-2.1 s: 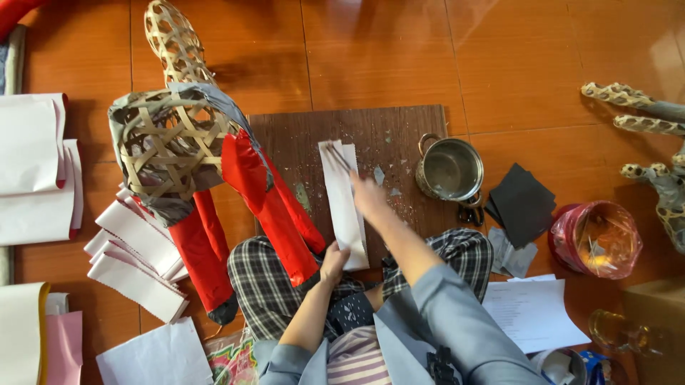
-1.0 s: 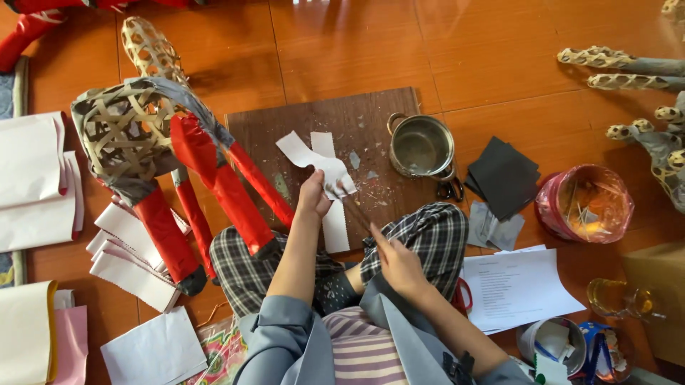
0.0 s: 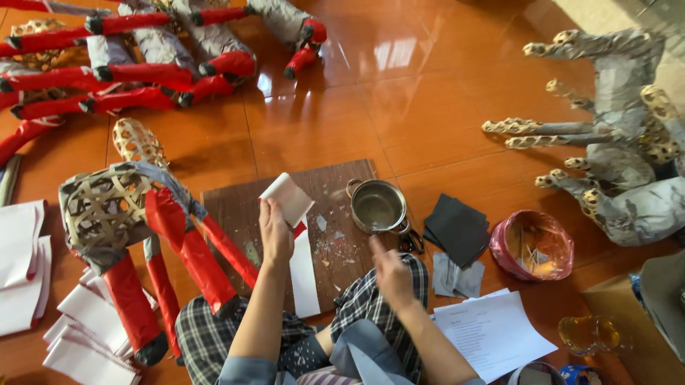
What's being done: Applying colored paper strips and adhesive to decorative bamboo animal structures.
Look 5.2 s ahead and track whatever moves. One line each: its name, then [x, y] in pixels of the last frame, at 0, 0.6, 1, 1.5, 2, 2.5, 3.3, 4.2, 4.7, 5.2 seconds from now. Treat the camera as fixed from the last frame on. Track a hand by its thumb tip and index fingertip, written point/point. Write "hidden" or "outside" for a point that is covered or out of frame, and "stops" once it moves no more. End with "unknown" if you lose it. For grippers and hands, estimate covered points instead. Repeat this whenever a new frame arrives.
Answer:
bamboo horse frame with red legs: [126, 225] [126, 225] [126, 225] [126, 225] [126, 225] [126, 225] [126, 225] [126, 225] [154, 185] [168, 197]
glue brush: [362, 227] [394, 213] stops
red and white paper strip: [287, 198] [295, 197] [222, 217] outside [175, 261] [161, 234] [162, 214] [140, 210] [123, 211] [134, 225]
left hand: [272, 199]/[279, 189] [296, 205]/[292, 192] [202, 220]/[224, 193] outside [152, 280]/[155, 274] [118, 260]/[111, 254] [141, 220]/[142, 215] [161, 227]/[156, 216] [120, 218]/[118, 209] [122, 224]/[125, 219]
right hand: [371, 263]/[368, 241] [339, 221]/[328, 213] [279, 260]/[279, 257] [247, 355]/[251, 347] [201, 227]/[203, 235] [201, 183]/[210, 192] [183, 180]/[187, 191] [133, 178]/[143, 188] [167, 221]/[148, 184] [162, 223]/[151, 194]

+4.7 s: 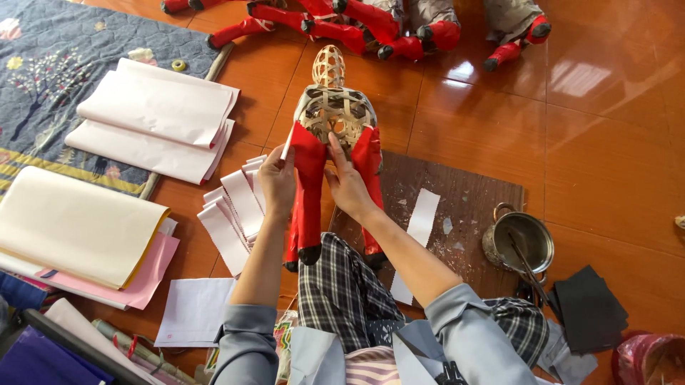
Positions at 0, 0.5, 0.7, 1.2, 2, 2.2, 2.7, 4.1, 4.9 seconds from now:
bamboo horse frame with red legs: [336, 137] [333, 149] [334, 146] [343, 150] [339, 156] [335, 158] [316, 153] stops
glue brush: [528, 269] [528, 269] [528, 269] [528, 269] [528, 269] [528, 269] [528, 269] [525, 275] [507, 267]
red and white paper strip: [305, 148] [303, 162] [304, 163] [311, 174] [307, 179] [303, 177] [294, 173] stops
red and white paper strip: [417, 237] [417, 237] [417, 237] [417, 237] [417, 237] [417, 237] [417, 237] [425, 261] [425, 249]
left hand: [294, 151]/[295, 142] [288, 155]/[291, 151] [282, 156]/[277, 147] [294, 165]/[297, 151] [283, 172]/[288, 155] [279, 170]/[288, 154] [275, 249]/[291, 234] [397, 314]/[385, 292] [402, 291]/[392, 266]
right hand: [327, 172]/[332, 134] [322, 171]/[327, 142] [324, 173]/[325, 143] [321, 175]/[324, 143] [314, 179]/[311, 148] [312, 177]/[310, 146] [375, 238]/[393, 211] [510, 295]/[530, 279] [503, 280]/[496, 275]

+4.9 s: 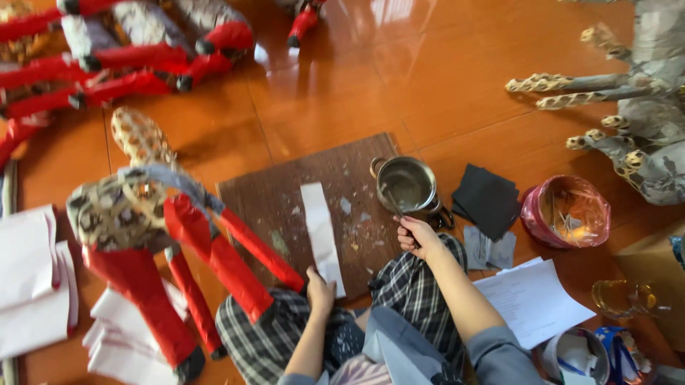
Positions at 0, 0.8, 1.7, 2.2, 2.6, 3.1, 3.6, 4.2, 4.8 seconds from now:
bamboo horse frame with red legs: [139, 227] [139, 227] [139, 227] [139, 227] [139, 227] [139, 227] [139, 227] [139, 227] [131, 248]
glue brush: [396, 209] [316, 220] [310, 189] [321, 209] [332, 252] [367, 250] [359, 258] [408, 226] [408, 226]
red and white paper strip: [322, 240] [320, 241] [316, 241] [318, 244] [314, 246] [307, 222] [309, 221] [316, 223] [330, 220]
left hand: [334, 280]/[313, 264] [335, 283]/[331, 273] [334, 283]/[332, 273] [335, 287]/[332, 277] [331, 281]/[332, 271] [296, 221]/[306, 209] [290, 219]/[298, 209] [298, 226]/[306, 212] [206, 298]/[243, 271]
right hand: [402, 219]/[395, 218] [345, 243]/[333, 221] [334, 212]/[327, 194] [340, 227]/[336, 207] [356, 272]/[348, 252] [397, 288]/[386, 259] [386, 283]/[375, 264] [369, 235]/[367, 222] [349, 216]/[340, 205]

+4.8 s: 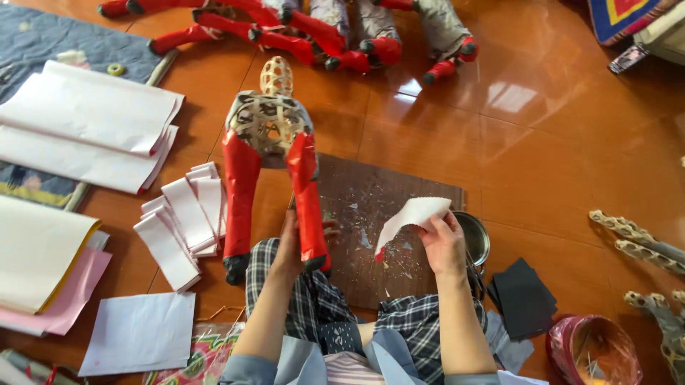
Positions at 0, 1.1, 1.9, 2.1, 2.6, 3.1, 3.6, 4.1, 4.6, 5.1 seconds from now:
bamboo horse frame with red legs: [270, 144] [292, 148] [292, 148] [292, 148] [294, 145] [306, 143] [292, 139] [294, 140] [287, 143] [285, 145]
red and white paper strip: [409, 216] [320, 190] [302, 179] [301, 177] [291, 179] [294, 179] [317, 160] [335, 155] [326, 158] [324, 159]
left hand: [288, 214]/[319, 214] [295, 192]/[313, 192] [316, 188]/[318, 192] [311, 190]/[317, 192] [287, 182]/[293, 166] [287, 182]/[294, 169] [326, 178]/[328, 174] [326, 170]/[317, 145] [299, 157]/[302, 155] [298, 159]/[305, 158]
right hand: [437, 217]/[433, 205] [371, 188]/[363, 175] [321, 176]/[320, 179] [311, 172]/[312, 180] [307, 194]/[294, 173] [298, 192]/[308, 182] [334, 180]/[331, 165] [340, 157]/[332, 157] [328, 154]/[334, 155] [328, 143]/[323, 155]

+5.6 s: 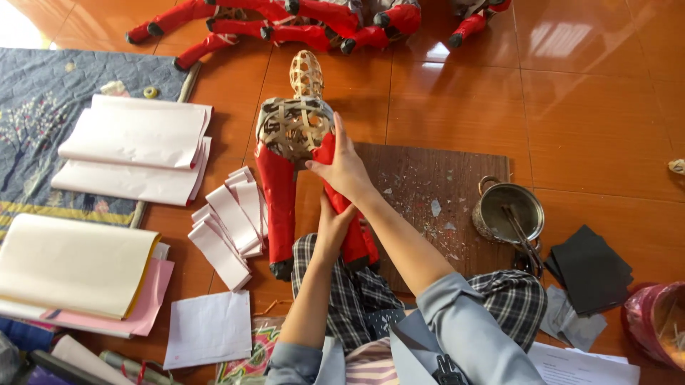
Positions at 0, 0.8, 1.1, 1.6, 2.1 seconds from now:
bamboo horse frame with red legs: [296, 144] [288, 150] [286, 149] [291, 155] [313, 156]
red and white paper strip: [325, 153] [316, 164] [334, 170] stops
left hand: [356, 202]/[335, 184] [350, 249]/[342, 222] [247, 245]/[274, 230] [269, 249]/[276, 229] [300, 250]/[295, 235]
right hand: [308, 161]/[341, 111] [320, 147]/[353, 110] [356, 173]/[350, 163] [340, 203]/[349, 179] [348, 253]/[359, 205]

